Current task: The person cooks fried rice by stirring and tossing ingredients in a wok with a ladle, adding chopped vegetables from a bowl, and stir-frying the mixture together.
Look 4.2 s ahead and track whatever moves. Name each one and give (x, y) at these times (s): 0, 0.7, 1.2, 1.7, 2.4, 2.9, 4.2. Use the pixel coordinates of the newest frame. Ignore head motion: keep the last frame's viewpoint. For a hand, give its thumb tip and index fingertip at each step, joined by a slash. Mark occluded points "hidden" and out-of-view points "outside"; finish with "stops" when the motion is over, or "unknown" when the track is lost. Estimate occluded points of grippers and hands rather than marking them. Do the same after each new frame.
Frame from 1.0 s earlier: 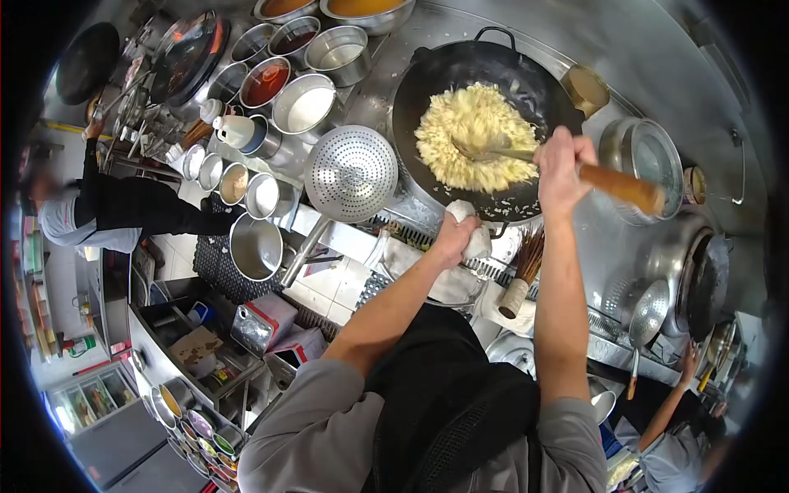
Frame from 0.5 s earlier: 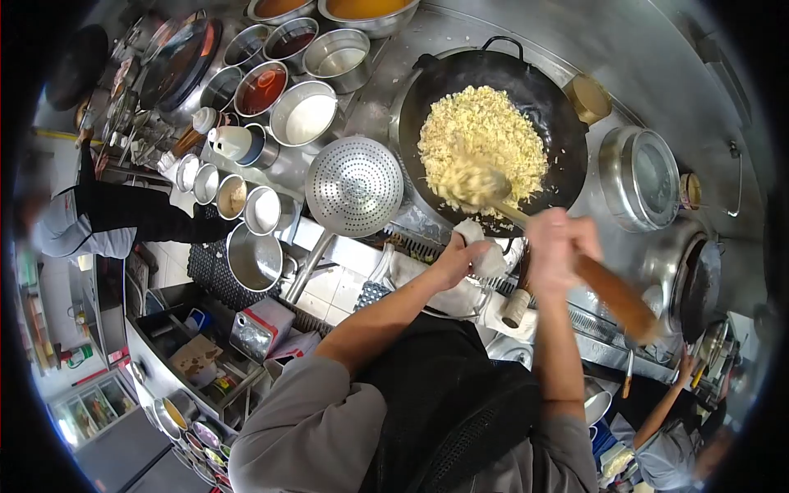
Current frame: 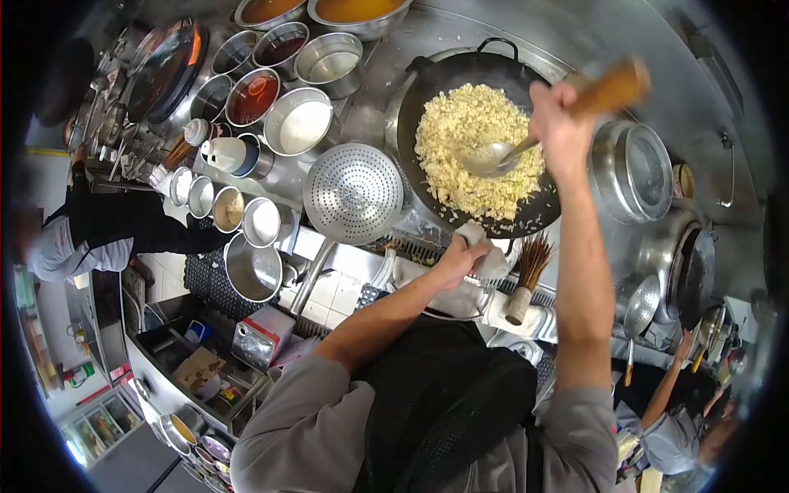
black wok: (488, 143) (492, 145) (504, 226) (500, 234) (503, 158) (493, 148) (491, 195)
metal ladle with wooden handle: (538, 138) (530, 139) (602, 341) (598, 344) (721, 259) (523, 256) (534, 269)
white cloth: (483, 250) (477, 246) (483, 311) (464, 343) (480, 249) (477, 248) (469, 305)
fried rice: (478, 149) (496, 175) (515, 271) (543, 231) (493, 168) (483, 158) (506, 166)
left hand: (491, 244)/(480, 242) (486, 236)/(479, 232) (492, 297)/(494, 293) (472, 332)/(473, 313) (489, 241)/(485, 234) (487, 241)/(480, 233) (476, 296)/(475, 287)
right hand: (539, 82)/(555, 107) (519, 82)/(533, 107) (605, 321)/(600, 333) (588, 331)/(592, 343) unknown

